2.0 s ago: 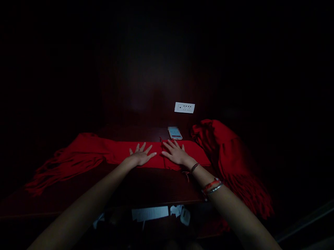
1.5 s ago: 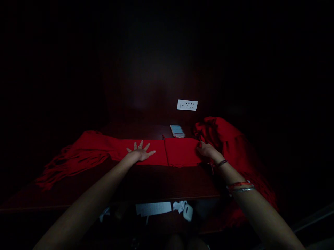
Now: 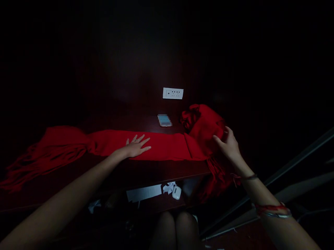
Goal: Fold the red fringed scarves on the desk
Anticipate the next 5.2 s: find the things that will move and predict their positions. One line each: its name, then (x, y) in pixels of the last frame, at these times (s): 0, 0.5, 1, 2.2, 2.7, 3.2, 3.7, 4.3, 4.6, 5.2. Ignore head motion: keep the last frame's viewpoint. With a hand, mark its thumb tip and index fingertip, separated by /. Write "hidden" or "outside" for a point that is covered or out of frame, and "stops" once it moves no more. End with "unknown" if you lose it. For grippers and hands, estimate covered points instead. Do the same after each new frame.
red fringed scarf: (137, 144) (128, 145) (130, 145) (129, 146) (131, 145) (132, 143) (134, 141) (135, 142) (134, 142) (131, 143)
left hand: (149, 146)/(148, 137) (101, 148)/(99, 141) unknown
right hand: (216, 138)/(225, 127) (181, 140)/(179, 138) (157, 140)/(156, 139) (157, 133)/(160, 130) (185, 134)/(184, 131) (156, 152)/(153, 145) (158, 148)/(156, 150) (164, 152)/(160, 149) (170, 149)/(166, 146) unknown

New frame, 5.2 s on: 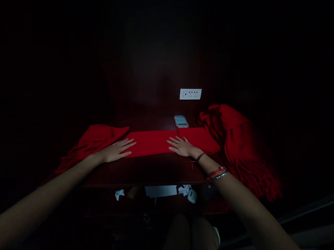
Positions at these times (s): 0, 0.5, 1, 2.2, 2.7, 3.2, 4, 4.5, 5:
left hand: (131, 152)/(135, 143) (132, 148)/(142, 147) unknown

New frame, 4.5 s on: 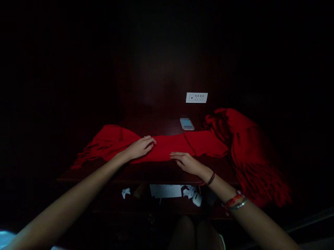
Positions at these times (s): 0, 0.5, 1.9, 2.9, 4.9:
left hand: (154, 146)/(157, 146) (159, 153)/(157, 142) (159, 147)/(160, 141) (149, 160)/(154, 149) (169, 145)/(170, 140)
right hand: (177, 161)/(168, 158) (173, 162)/(171, 152) (164, 157)/(167, 146) (169, 147)/(173, 140) unknown

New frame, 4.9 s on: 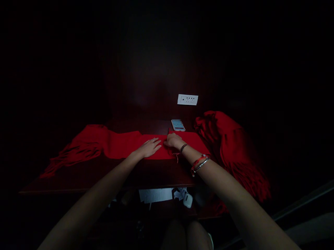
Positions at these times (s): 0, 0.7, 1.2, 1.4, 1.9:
left hand: (161, 146)/(161, 141) (162, 147)/(162, 141) (157, 152)/(159, 152) (156, 152)/(158, 152) (158, 149)/(159, 150)

